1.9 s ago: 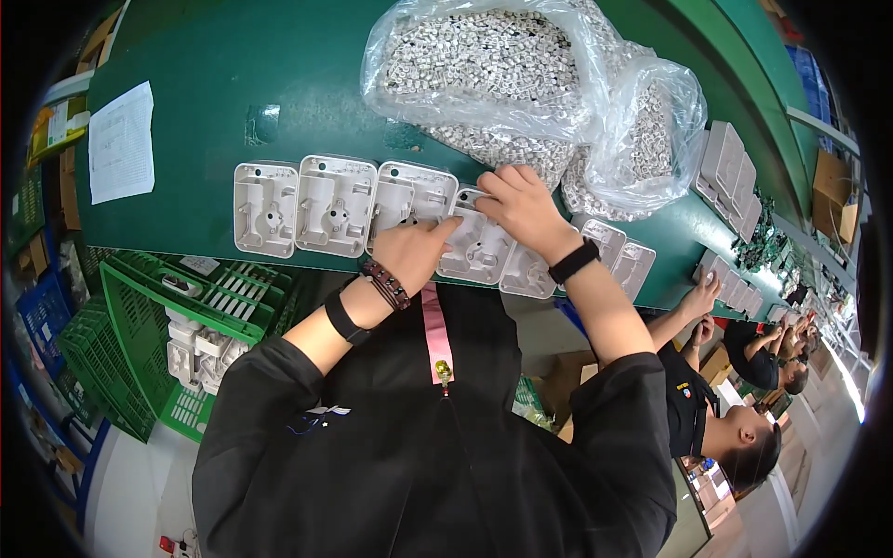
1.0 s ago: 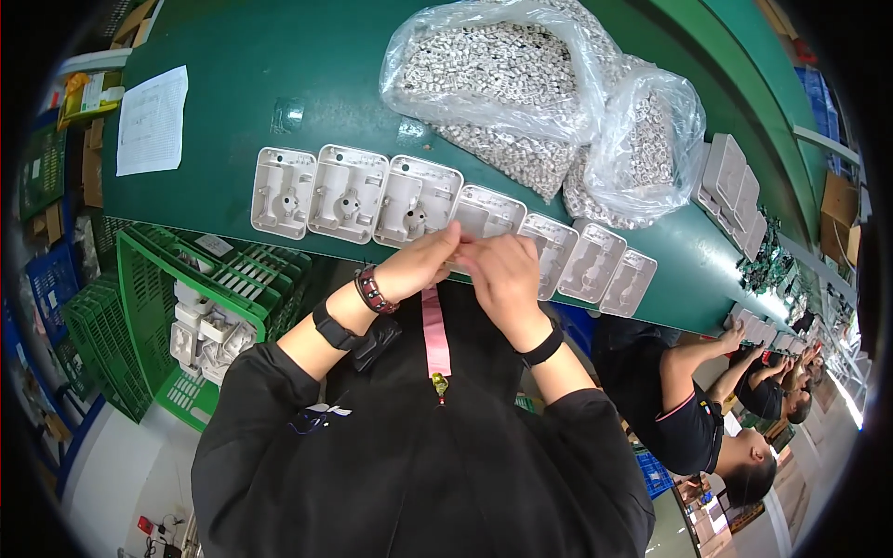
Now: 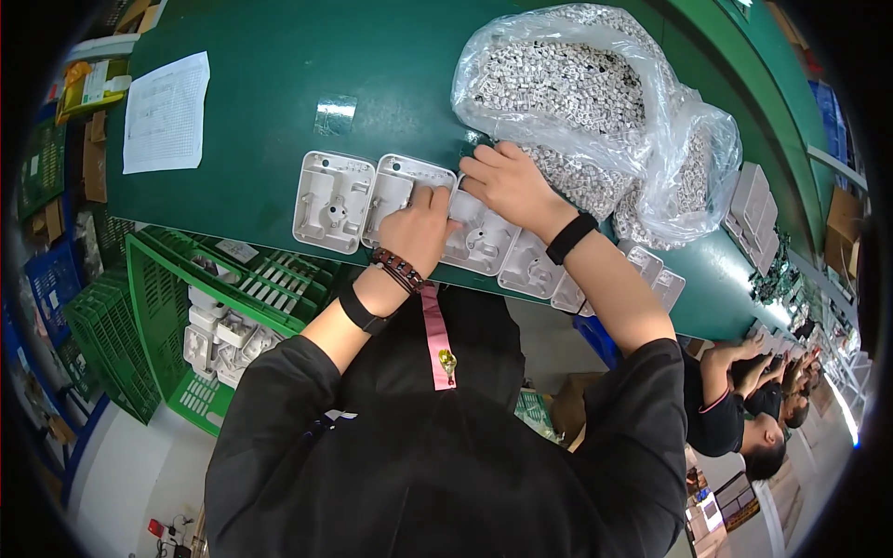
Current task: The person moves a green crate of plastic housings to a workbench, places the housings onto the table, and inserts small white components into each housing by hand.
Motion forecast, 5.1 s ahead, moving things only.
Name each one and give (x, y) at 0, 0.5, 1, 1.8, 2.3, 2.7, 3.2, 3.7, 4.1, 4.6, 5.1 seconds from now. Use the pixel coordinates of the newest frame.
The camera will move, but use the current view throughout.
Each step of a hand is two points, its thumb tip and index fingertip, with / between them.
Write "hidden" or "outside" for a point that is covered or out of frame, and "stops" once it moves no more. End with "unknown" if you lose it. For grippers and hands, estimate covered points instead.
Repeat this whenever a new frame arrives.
white plastic housing: (409, 195) (409, 196) (412, 197) (414, 200) (413, 193) (413, 193) (413, 193) (417, 215) (417, 210) stops
left hand: (454, 224)/(438, 202) (460, 220)/(443, 198) (450, 227)/(441, 201) (451, 227)/(443, 201) (417, 208)/(427, 197) (401, 194)/(439, 203) (389, 215)/(401, 211) (383, 218)/(371, 197) (386, 215)/(375, 194) (370, 210)/(362, 196) (364, 211)/(356, 198)
right hand: (481, 192)/(481, 190) (510, 193)/(499, 189) (487, 189)/(480, 183) (487, 185)/(473, 177) (497, 193)/(490, 178) (420, 251)/(420, 224) (403, 237)/(404, 227) (418, 175)/(413, 170) (435, 174)/(423, 171) (673, 180)/(676, 176) (688, 177)/(690, 183)

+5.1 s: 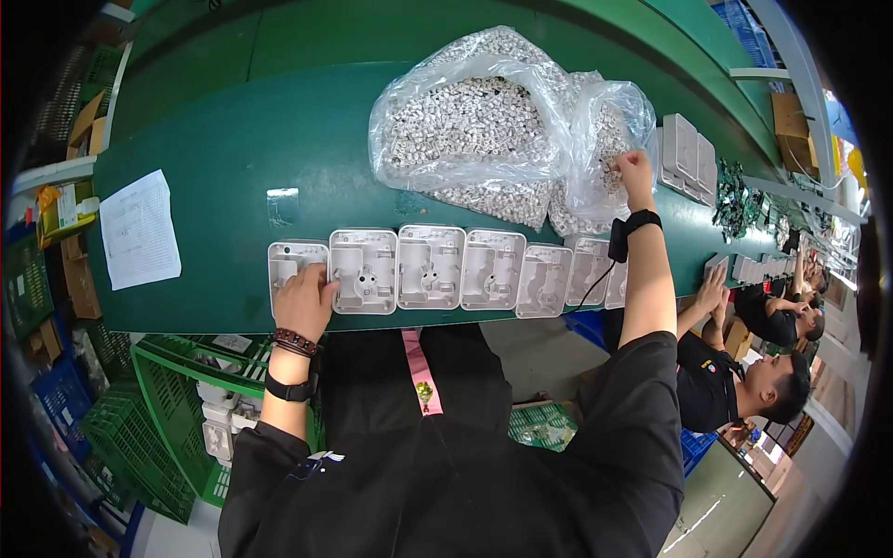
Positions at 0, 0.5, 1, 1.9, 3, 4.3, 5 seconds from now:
white plastic housing: (297, 272) (296, 281) (296, 281) (309, 280) (293, 286) (322, 289) (321, 293)
white plastic housing: (587, 271) (587, 271) (587, 271) hidden (610, 262) (668, 230) (679, 236)
white plastic housing: (617, 283) (617, 283) (617, 283) (617, 283) (657, 265) (702, 235) (708, 225)
small white component: (615, 163) (400, 302) hidden hidden hidden hidden hidden
left hand: (330, 284)/(320, 275) (391, 309)/(388, 289) (312, 294)/(306, 277) (291, 279)/(283, 263) (276, 262)/(261, 271) (308, 267)/(290, 280) (306, 268)/(289, 281)
right hand: (612, 153)/(617, 158) (406, 291)/(395, 284) (326, 285)/(316, 280) (330, 237)/(307, 241) (606, 264)/(621, 259) (640, 251)/(663, 224) (686, 229)/(686, 225)

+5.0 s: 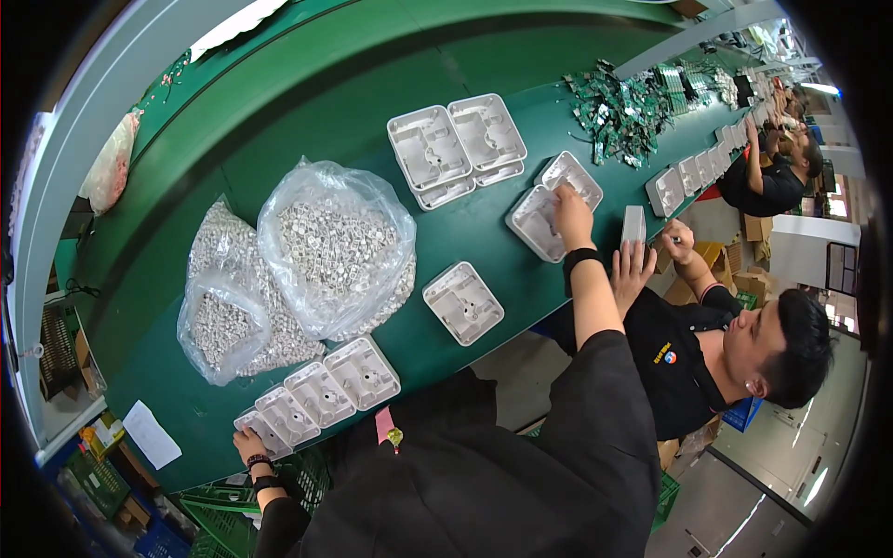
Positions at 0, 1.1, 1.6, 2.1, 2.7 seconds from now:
white plastic housing: (262, 434) (268, 432) (275, 424) (329, 404) (352, 397)
white plastic housing: (287, 416) (287, 416) (287, 416) (365, 376) (387, 362)
white plastic housing: (320, 395) (320, 395) (320, 395) (407, 345) (428, 324)
white plastic housing: (361, 372) (361, 372) (361, 372) (448, 316) (468, 291)
white plastic housing: (463, 303) (449, 307) (412, 352) (497, 297) (522, 256)
white plastic housing: (540, 223) (534, 143) stops
white plastic housing: (571, 184) (571, 134) stops
left hand: (243, 423)/(242, 433) (248, 424)/(246, 433) (255, 414)/(252, 423) (321, 406)/(305, 408) (347, 402)/(332, 398)
right hand: (557, 201)/(555, 195) (454, 325)/(476, 290) (405, 360)/(412, 348) (471, 305)/(476, 300) (488, 269)/(495, 269)

